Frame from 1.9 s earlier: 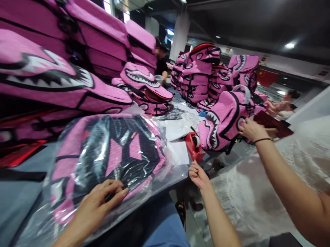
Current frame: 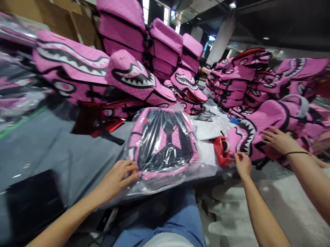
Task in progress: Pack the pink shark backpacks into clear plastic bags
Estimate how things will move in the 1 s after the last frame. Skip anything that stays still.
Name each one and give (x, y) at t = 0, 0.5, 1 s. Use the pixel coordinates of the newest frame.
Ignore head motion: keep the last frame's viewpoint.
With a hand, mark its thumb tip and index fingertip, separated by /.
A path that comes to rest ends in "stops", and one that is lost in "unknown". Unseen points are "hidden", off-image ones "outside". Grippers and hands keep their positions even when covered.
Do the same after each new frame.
right hand: (230, 150)/(231, 155) (227, 152)/(229, 157) (227, 160)/(228, 170)

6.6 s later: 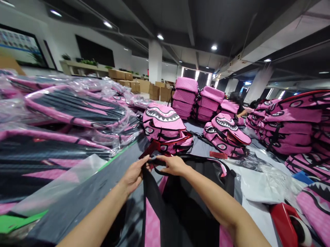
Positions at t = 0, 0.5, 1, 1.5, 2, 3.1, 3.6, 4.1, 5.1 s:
pink shark backpack: (188, 202) (189, 214) (196, 211) (194, 201) (198, 205) (191, 202) (189, 198) (191, 217) (189, 207)
left hand: (152, 155)/(150, 161) (161, 152)/(156, 152) (198, 160)/(187, 161) (220, 179)/(223, 180) (229, 186)/(227, 185) (183, 194)/(181, 196) unknown
right hand: (158, 169)/(157, 164) (168, 158)/(161, 154) outside (228, 165)/(230, 169) (244, 182)/(246, 186) (201, 172)/(204, 157) (202, 174)/(203, 161) (207, 186)/(207, 176) (210, 168)/(207, 161)

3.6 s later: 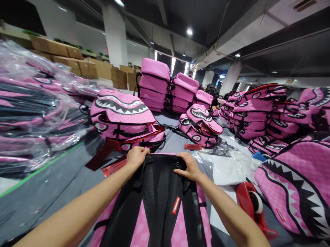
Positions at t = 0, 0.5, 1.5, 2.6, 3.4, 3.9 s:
pink shark backpack: (157, 202) (160, 223) (160, 209) (154, 205) (153, 206) (159, 217)
right hand: (173, 172)/(175, 157) (179, 183)/(179, 172) (184, 162)/(181, 155) (155, 211)/(155, 199) outside (175, 189)/(176, 176)

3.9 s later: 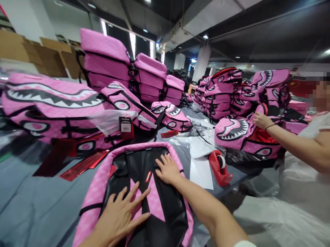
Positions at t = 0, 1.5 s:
pink shark backpack: (142, 196) (137, 179)
left hand: (148, 210)/(149, 189) (156, 182)/(156, 164)
right hand: (154, 170)/(154, 159) (194, 132)/(193, 133)

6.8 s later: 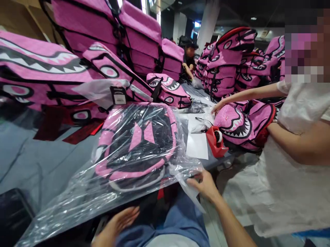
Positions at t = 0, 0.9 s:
left hand: (139, 210)/(141, 197) (176, 192)/(180, 186)
right hand: (185, 179)/(189, 171) (187, 203)/(181, 184)

